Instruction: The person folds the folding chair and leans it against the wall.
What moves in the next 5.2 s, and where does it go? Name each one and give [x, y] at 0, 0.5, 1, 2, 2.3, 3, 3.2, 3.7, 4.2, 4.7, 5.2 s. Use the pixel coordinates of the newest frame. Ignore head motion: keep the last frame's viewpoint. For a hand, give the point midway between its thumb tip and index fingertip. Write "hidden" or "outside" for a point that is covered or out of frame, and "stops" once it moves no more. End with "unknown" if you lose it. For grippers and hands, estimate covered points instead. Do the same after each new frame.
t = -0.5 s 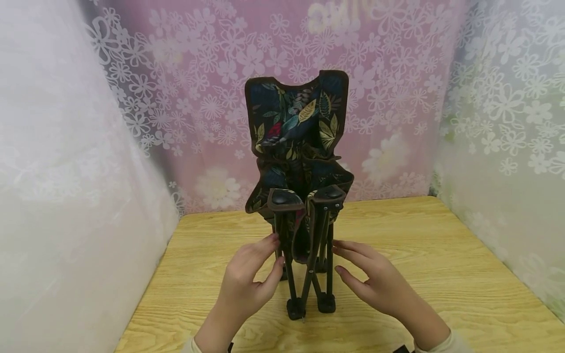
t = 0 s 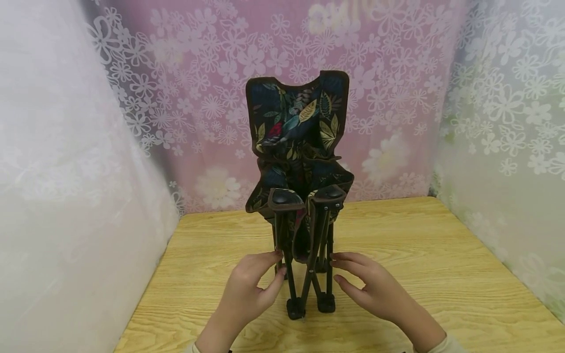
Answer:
left hand: [290, 263] [297, 280] [298, 290] [298, 301] [299, 304] [299, 311] [299, 311] [300, 315] stops
right hand: [337, 271] [336, 281] [335, 292] [333, 304] [334, 307] [339, 313] stops

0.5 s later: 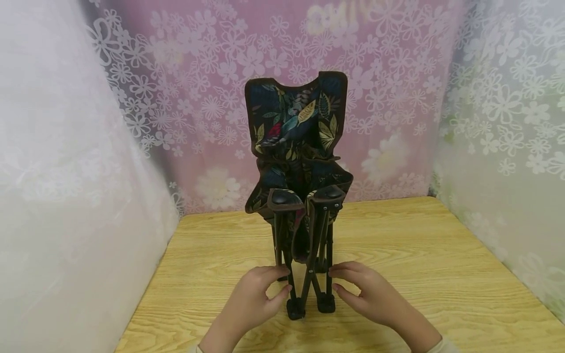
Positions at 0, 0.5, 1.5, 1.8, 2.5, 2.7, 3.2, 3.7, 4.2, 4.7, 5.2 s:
left hand: [297, 280] [297, 290] [298, 301] [299, 304] [298, 311] [299, 311] [300, 315] stops
right hand: [336, 281] [334, 292] [333, 304] [334, 307] [338, 313] stops

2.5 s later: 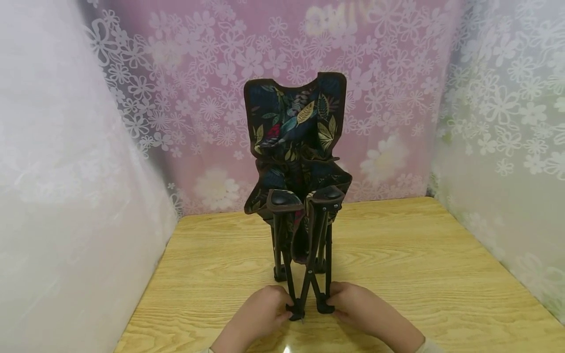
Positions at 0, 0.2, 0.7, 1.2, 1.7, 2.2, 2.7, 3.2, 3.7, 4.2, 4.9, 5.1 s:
right hand: [338, 313] [335, 309] [334, 309] [337, 312] [338, 312] [337, 311] [337, 312] [337, 312] [335, 311] [334, 307] [333, 300] [332, 297]

